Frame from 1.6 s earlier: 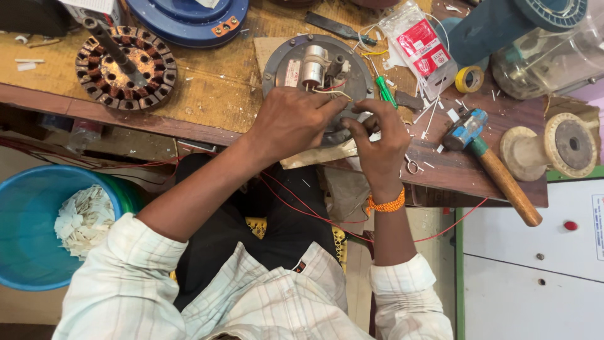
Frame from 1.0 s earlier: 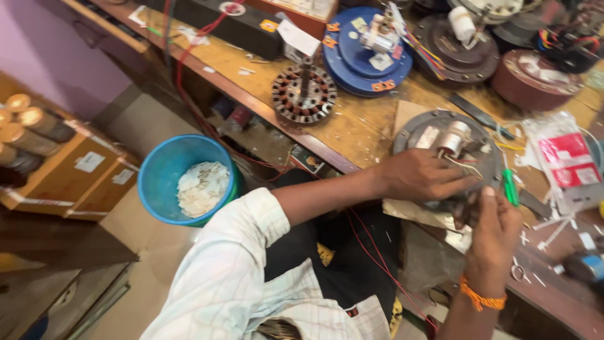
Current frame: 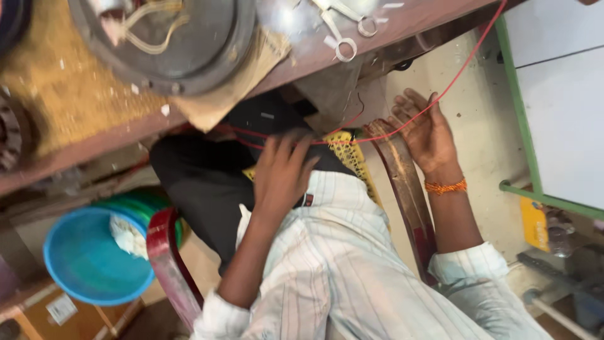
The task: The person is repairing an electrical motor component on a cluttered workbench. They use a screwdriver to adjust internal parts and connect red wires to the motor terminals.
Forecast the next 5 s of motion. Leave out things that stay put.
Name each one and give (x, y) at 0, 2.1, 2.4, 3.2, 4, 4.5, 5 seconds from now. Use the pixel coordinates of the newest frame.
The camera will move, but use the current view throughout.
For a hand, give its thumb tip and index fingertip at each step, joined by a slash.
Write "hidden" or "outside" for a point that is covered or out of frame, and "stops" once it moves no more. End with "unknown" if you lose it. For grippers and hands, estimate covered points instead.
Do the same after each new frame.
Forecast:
pair of red test wires: (344, 143) (192, 196) (168, 208) (206, 183) (222, 174) (221, 177) (214, 207)
right hand: (438, 95)/(408, 90) (448, 40)/(441, 46) (317, 51)/(317, 58) (382, 6)/outside (287, 52)/(288, 50) (291, 49)/(292, 46) (326, 51)/(320, 57)

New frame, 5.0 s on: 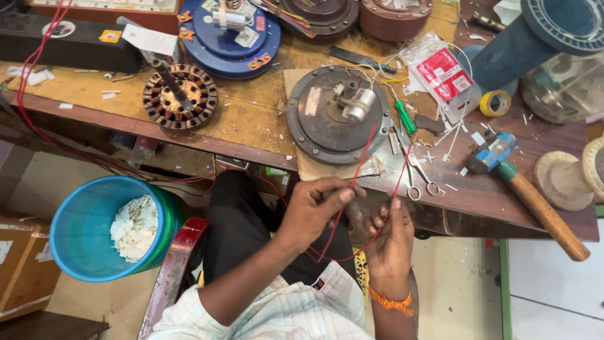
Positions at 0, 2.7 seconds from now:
pair of red test wires: (328, 246) (364, 279)
left hand: (351, 194)/(361, 194) (181, 88)/(200, 59)
right hand: (399, 201)/(391, 201) (458, 277)/(453, 279)

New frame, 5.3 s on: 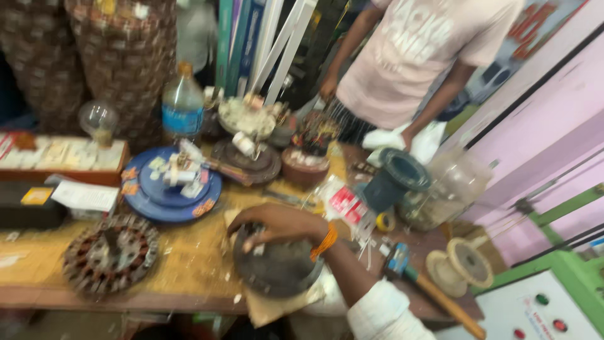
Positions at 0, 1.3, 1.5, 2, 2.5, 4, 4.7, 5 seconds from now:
round grey fan motor housing: (277, 257) (282, 252) (283, 251) (284, 255) (280, 256) (294, 264) (297, 260) (294, 257)
right hand: (246, 244)/(233, 225) (296, 228)/(317, 235) (285, 235)/(311, 235) (287, 226)/(304, 234) (284, 230)/(299, 238) (263, 212)/(263, 215) (266, 207)/(267, 207) (261, 213)/(265, 214)

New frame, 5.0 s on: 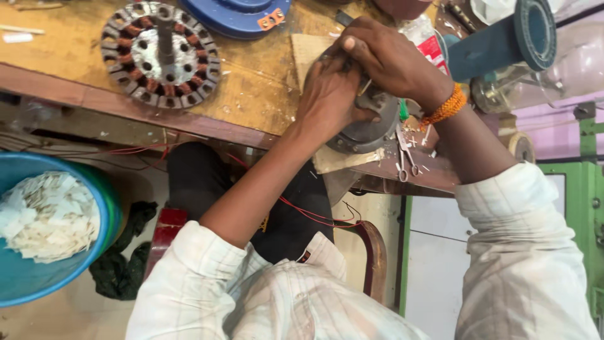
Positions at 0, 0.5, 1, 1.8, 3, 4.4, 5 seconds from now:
round grey fan motor housing: (354, 104) (358, 94) (349, 94) (354, 93) (344, 92) stops
silver cylindrical capacitor: hidden (414, 88) (476, 116) (476, 116) (449, 125) (443, 102) (453, 103)
left hand: (375, 119)/(360, 60) (366, 113)/(376, 28) (339, 105)/(343, 78) (333, 110)/(329, 60) (345, 98)/(339, 49) (362, 76)/(366, 52) (357, 77)/(358, 55)
right hand: (346, 39)/(343, 41) (412, 39)/(404, 33) (404, 140)/(398, 143) (404, 130)/(396, 129) (401, 133)/(397, 131) (359, 104)/(390, 77) (375, 108)/(398, 82)

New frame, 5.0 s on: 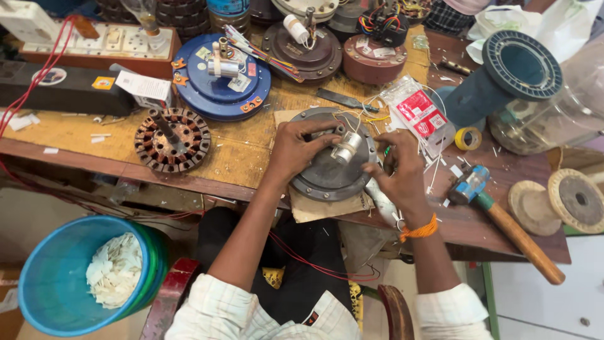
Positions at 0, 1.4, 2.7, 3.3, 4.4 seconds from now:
silver cylindrical capacitor: (346, 147) (355, 141) (350, 139) (350, 134) (351, 140)
left hand: (338, 141)/(337, 124) (333, 148)/(295, 90) (337, 150)/(301, 91) (335, 144)/(299, 90) (337, 138)/(308, 88)
right hand: (364, 165)/(383, 140) (338, 155)/(348, 124) (354, 151)/(383, 121) (338, 148)/(345, 121) (343, 144)/(354, 111)

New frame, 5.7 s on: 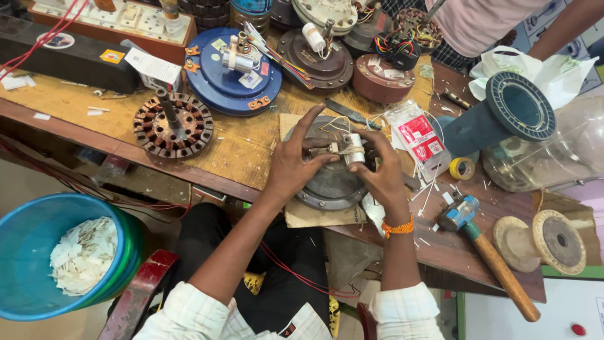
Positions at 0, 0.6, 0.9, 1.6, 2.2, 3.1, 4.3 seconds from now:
silver cylindrical capacitor: (354, 150) (355, 157) (374, 175) (376, 197) (378, 218) hidden (423, 196)
green-handled screwdriver: (391, 173) (391, 173) (391, 173) (391, 173) (391, 173) (391, 173) (378, 183)
left hand: (339, 161)/(319, 103) (333, 156)/(331, 112) (333, 153)/(334, 115) (333, 141)/(330, 127) (350, 177)/(358, 166) (322, 165)/(327, 138) (317, 149)/(309, 147)
right hand: (343, 166)/(358, 134) (349, 176)/(366, 142) (370, 191)/(382, 158) (389, 188)/(390, 170) (376, 184)/(381, 177) (395, 165)/(400, 158) (371, 191)/(374, 181)

